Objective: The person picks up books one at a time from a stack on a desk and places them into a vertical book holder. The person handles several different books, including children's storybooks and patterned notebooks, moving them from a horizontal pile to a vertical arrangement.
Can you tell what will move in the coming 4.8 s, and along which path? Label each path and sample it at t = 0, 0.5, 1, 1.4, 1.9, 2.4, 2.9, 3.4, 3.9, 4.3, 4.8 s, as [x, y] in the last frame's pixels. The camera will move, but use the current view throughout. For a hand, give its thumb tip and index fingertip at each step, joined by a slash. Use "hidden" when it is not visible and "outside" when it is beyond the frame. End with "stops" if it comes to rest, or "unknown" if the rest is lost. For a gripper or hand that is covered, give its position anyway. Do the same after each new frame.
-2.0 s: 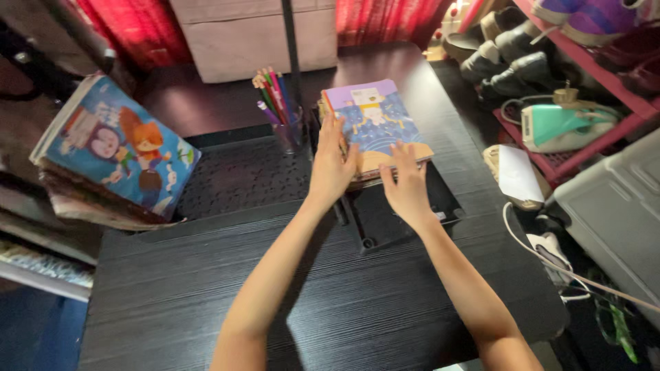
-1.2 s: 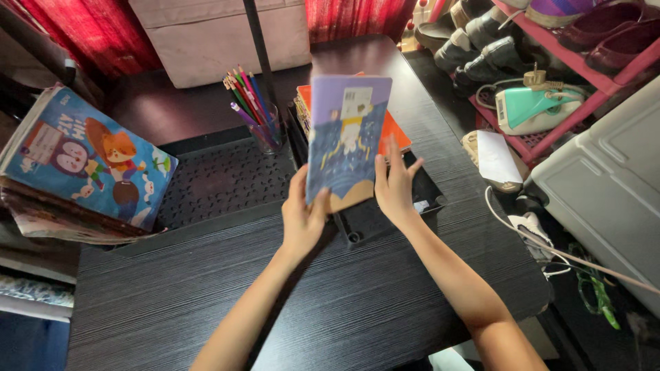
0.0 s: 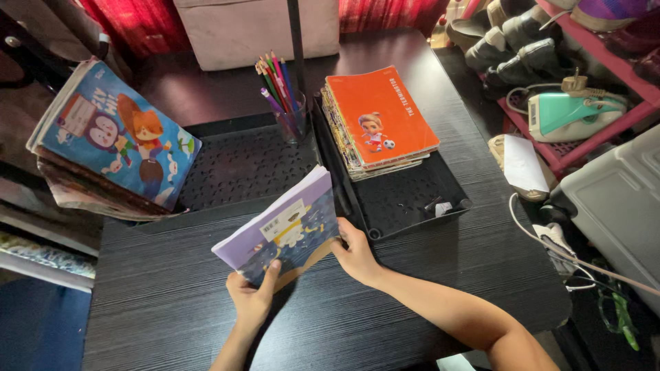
purple and blue rabbit notebook: [284, 232] [268, 202] [160, 129] [143, 133] [133, 140] [130, 136] stops
orange Terminator notebook: [381, 115] [381, 115] [381, 115] [381, 115] [381, 115] [381, 115] [382, 110] [379, 112] [327, 161] [287, 240] [310, 223]
left hand: [275, 264]/[274, 259] [221, 233]/[217, 218] [148, 153]/[133, 138] [151, 162]/[89, 156] [221, 164]/[199, 143] [222, 155]/[190, 124] [375, 135]/[334, 100] [369, 148]/[346, 127] [314, 222]/[302, 208] [279, 253]/[271, 246] [287, 251]/[284, 241]
right hand: [332, 241]/[323, 224] [329, 235]/[325, 214] [329, 233]/[321, 217] [329, 232]/[318, 220] [319, 250]/[310, 230] [320, 243]/[310, 225] [401, 151]/[414, 128] [390, 162]/[401, 139] [368, 179]/[378, 148] [334, 234]/[331, 226] [335, 227]/[329, 210]

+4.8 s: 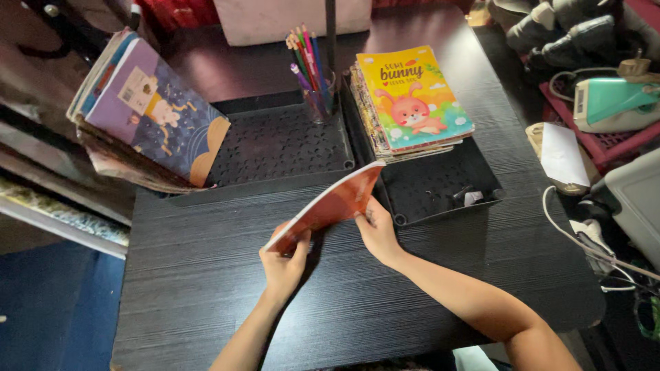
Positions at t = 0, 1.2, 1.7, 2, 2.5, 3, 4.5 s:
orange Terminator notebook: [330, 206] [184, 102] [151, 110] [158, 105] [134, 107] stops
yellow bunny notebook: [414, 98] [414, 98] [414, 98] [414, 98] [414, 98] [404, 99] [317, 205]
left hand: [306, 232]/[303, 223] [194, 145]/[161, 124] [233, 143]/[225, 114] [232, 142]/[219, 119] [308, 115]/[306, 107] [389, 127]/[359, 104] [298, 233]/[295, 229]
right hand: [355, 212]/[350, 195] [351, 214]/[345, 194] [349, 213]/[343, 194] [349, 213]/[342, 193] [431, 137]/[451, 105] [428, 141]/[456, 118] [351, 222]/[350, 207]

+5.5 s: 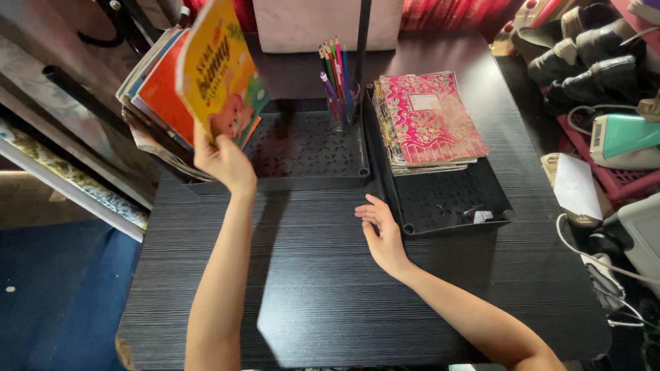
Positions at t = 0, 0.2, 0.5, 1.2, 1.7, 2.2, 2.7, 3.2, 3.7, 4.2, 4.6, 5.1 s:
yellow bunny notebook: [222, 77] [239, 93] [223, 93] [195, 100] [191, 96] [191, 96] [191, 96] [191, 96] [191, 96] [191, 96] [191, 96] hidden
pink batik notebook: [432, 117] [432, 117] [432, 117] [432, 117] [432, 117] [430, 118] [444, 146] [332, 225] [323, 211] [224, 96] [218, 96] [195, 106]
left hand: [220, 132]/[207, 108] [231, 142]/[218, 115] [227, 143]/[184, 121] [244, 141]/[246, 120] [369, 127]/[370, 111] [419, 134]/[384, 103] [397, 182]/[387, 161] [315, 246]/[311, 242] [285, 222]/[278, 205] [215, 138]/[200, 124] [216, 142]/[189, 116] [263, 131]/[266, 101]
right hand: [364, 222]/[366, 196] [363, 222]/[366, 197] [363, 222]/[365, 197] [361, 222]/[363, 197] [429, 161]/[438, 138] [438, 161]/[452, 139] [448, 160]/[477, 135] [358, 239]/[369, 217] [358, 232]/[377, 202] [367, 217]/[386, 186] [365, 218]/[380, 186] [304, 205]/[303, 175]

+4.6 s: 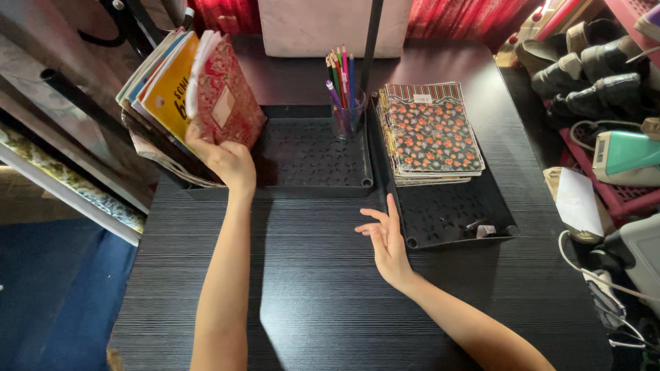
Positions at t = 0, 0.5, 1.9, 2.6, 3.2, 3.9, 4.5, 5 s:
pink batik notebook: [225, 98] [201, 108] stops
clear cup of colored pencils: [346, 106] [346, 106] [346, 106] [346, 97] [331, 53] [348, 70] [345, 76] [345, 76]
left hand: [221, 145]/[195, 119] [269, 135]/[273, 105] [286, 155]/[281, 147] [368, 114]/[311, 74] [350, 64]/[319, 28] [362, 86]/[333, 49] [352, 91]/[310, 45] [422, 152]/[387, 122]
right hand: [373, 228]/[389, 196] [311, 213]/[311, 182] [309, 191]/[310, 180] [330, 179]/[355, 150] [333, 177]/[352, 150] [333, 178]/[353, 148] [332, 177]/[353, 147] [432, 142]/[465, 119]

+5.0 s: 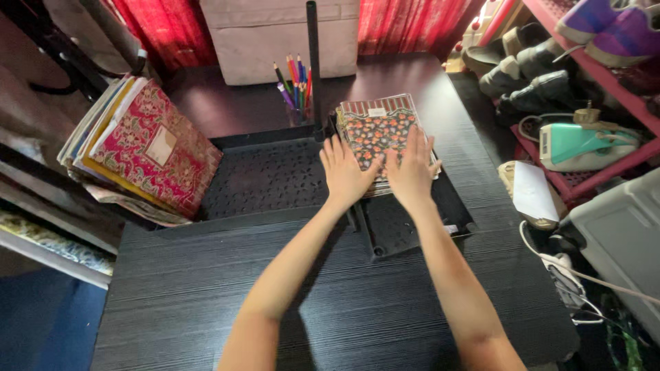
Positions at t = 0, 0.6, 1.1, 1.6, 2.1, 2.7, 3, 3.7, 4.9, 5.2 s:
black notebook with orange flowers: [382, 134] [387, 150] [308, 251] [178, 199] [193, 138] [200, 138] [165, 142] [159, 149] stops
maroon fan-patterned notebook: hidden hidden [388, 139] [388, 139] [388, 139] [388, 139] [388, 139] [388, 139] [396, 165] [302, 239]
left hand: [381, 163]/[345, 139] [370, 201]/[365, 177] [286, 285]/[286, 274] [203, 248]/[189, 237] [193, 171]/[178, 152] [192, 188]/[162, 151] [190, 168]/[198, 141] [243, 173]/[232, 158] [357, 208]/[355, 187] [290, 260]/[284, 246]
right hand: [388, 153]/[415, 129] [401, 161]/[429, 140] [335, 253]/[340, 223] [326, 253]/[326, 224] [324, 251]/[328, 215] [323, 251]/[326, 216] [323, 252]/[326, 217] [326, 246]/[331, 208] [407, 173]/[409, 156] [357, 234]/[349, 222]

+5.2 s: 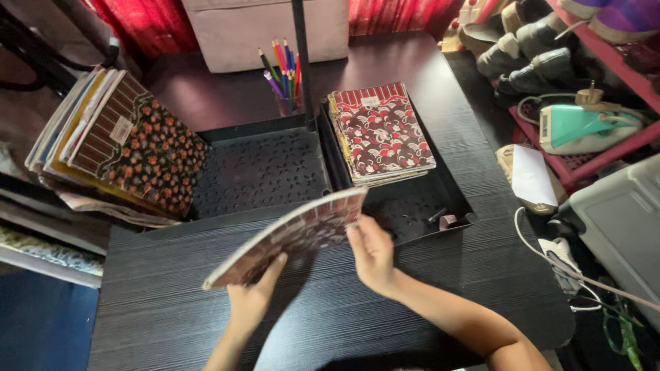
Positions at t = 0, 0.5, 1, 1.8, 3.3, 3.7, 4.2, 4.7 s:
maroon fan-patterned notebook: [294, 237] [278, 242] [191, 138] [144, 151] stops
maroon fan-patterned notebook: [382, 131] [382, 131] [382, 131] [382, 131] [382, 131] [376, 130] [346, 165] [291, 248]
left hand: [282, 259]/[275, 245] [256, 278]/[257, 268] [187, 178]/[180, 165] [207, 182]/[207, 159] [364, 151]/[339, 128] [368, 161]/[339, 136] [324, 214]/[310, 182] [278, 269]/[277, 255]
right hand: [350, 230]/[342, 217] [323, 247]/[320, 219] [320, 246]/[318, 216] [318, 246]/[313, 220] [394, 168]/[410, 144] [390, 173]/[420, 146] [389, 177]/[402, 149] [339, 241]/[335, 219]

